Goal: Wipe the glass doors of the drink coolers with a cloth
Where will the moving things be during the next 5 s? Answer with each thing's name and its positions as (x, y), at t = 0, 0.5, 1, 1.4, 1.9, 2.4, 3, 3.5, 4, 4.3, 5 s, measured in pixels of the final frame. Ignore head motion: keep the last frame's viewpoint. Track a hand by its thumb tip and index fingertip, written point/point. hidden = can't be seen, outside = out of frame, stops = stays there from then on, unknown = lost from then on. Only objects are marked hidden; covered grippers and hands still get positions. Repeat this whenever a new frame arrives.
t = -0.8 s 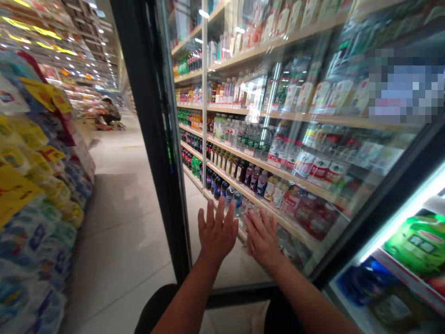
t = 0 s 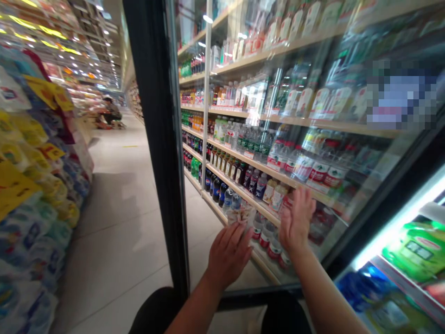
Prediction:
crumpled beige cloth: (238, 221) (211, 201) (251, 210) (226, 201) (215, 224) (204, 212) (212, 175) (250, 161) (234, 155) (213, 143) (271, 169)
left hand: (248, 246)/(252, 233) (225, 221)/(225, 207) (251, 228)/(263, 214) (232, 226)/(241, 210) (224, 239)/(229, 226) (219, 224)/(221, 209) (227, 203)/(232, 182) (257, 189)/(271, 168) (246, 185)/(258, 161) (232, 180)/(240, 154) (292, 212)/(295, 177)

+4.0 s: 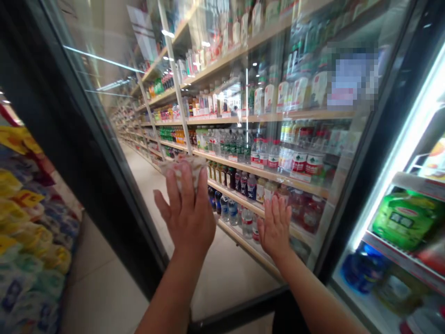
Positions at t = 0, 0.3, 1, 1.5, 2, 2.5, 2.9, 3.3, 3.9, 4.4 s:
crumpled beige cloth: (185, 172) (156, 166) (224, 179) (241, 166) (245, 149) (274, 158) (290, 160) (309, 163) (322, 174) (296, 149)
left hand: (209, 199)/(209, 174) (191, 197)/(186, 171) (253, 219)/(247, 183) (210, 216)/(201, 197) stops
right hand: (260, 218)/(268, 203) (262, 219)/(270, 203) (252, 223)/(259, 204) (232, 192)/(235, 166) (235, 177)/(241, 147) (258, 174)/(275, 145) (273, 173)/(294, 148) (294, 173)/(318, 151) (312, 178)/(338, 160) (284, 164)/(300, 137)

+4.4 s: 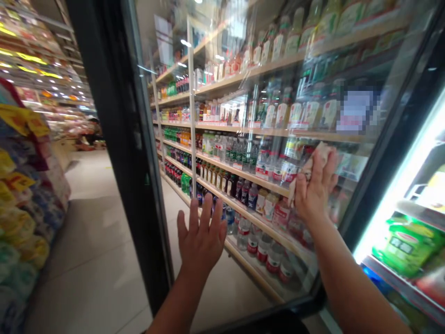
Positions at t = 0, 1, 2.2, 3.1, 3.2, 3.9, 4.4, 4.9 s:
crumpled beige cloth: (313, 165) (218, 178) (315, 185) (327, 227) (327, 222) (286, 236) (248, 254) (262, 228)
right hand: (299, 178)/(317, 155) (229, 197)/(204, 184) (300, 194)/(319, 173) (325, 224)/(343, 214) (327, 222)/(345, 212) (272, 244)/(282, 230) (247, 269)/(234, 258) (252, 244)/(245, 230)

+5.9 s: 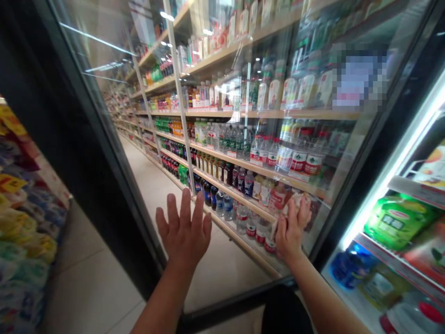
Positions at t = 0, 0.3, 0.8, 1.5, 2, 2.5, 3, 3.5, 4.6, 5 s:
crumpled beige cloth: (292, 208) (308, 210) (326, 206) (293, 186) (253, 194) (229, 178) (261, 175) (301, 179) (312, 140) (269, 142)
right hand: (282, 217)/(292, 202) (303, 214)/(315, 199) (328, 203)/(342, 192) (281, 195)/(291, 177) (246, 216)/(237, 200) (221, 204)/(209, 181) (249, 187)/(250, 164) (292, 186)/(302, 165) (296, 152)/(308, 126) (256, 165)/(255, 136)

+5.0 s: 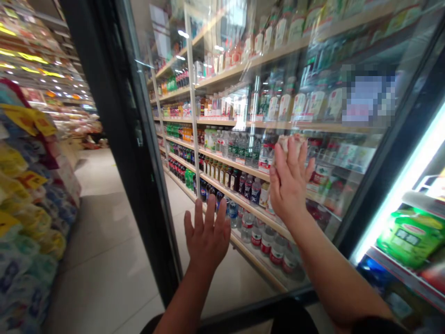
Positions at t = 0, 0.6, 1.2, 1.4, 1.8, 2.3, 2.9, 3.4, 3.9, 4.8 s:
crumpled beige cloth: (289, 151) (219, 187) (203, 183) (214, 189) (210, 173) (245, 171) (251, 164) (207, 170) (204, 211) (243, 223)
left hand: (226, 218)/(225, 202) (218, 224)/(212, 210) (217, 205)/(222, 191) (228, 210)/(233, 195) (223, 197)/(222, 179) (249, 191)/(262, 171) (253, 187)/(267, 172) (217, 201)/(228, 178) (210, 235)/(223, 217) (240, 244)/(254, 225)
right hand: (274, 172)/(276, 146) (206, 226)/(202, 193) (269, 211)/(280, 194) (269, 211)/(279, 193) (267, 212)/(280, 193) (266, 211)/(279, 192) (265, 211)/(275, 192) (267, 210)/(281, 193) (268, 211)/(281, 194) (269, 216)/(282, 196)

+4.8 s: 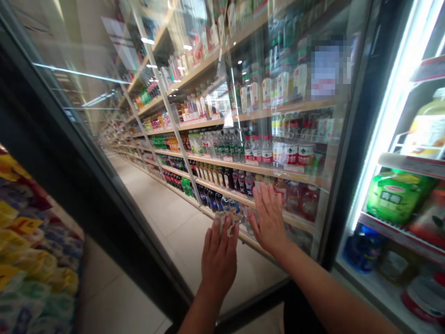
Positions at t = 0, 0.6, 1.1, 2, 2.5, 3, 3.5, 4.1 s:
crumpled beige cloth: (227, 224) (241, 210) (221, 185) (231, 169) (261, 176) (287, 165) (312, 156) (320, 145)
left hand: (229, 244)/(236, 224) (211, 232)/(204, 217) (211, 220)/(204, 206) stops
right hand: (252, 211)/(257, 190) (242, 230)/(232, 211) (222, 212)/(215, 188) (236, 189)/(226, 163) (261, 190)/(259, 165) (282, 182)/(288, 155) (304, 174)/(315, 145) (313, 158)/(328, 134)

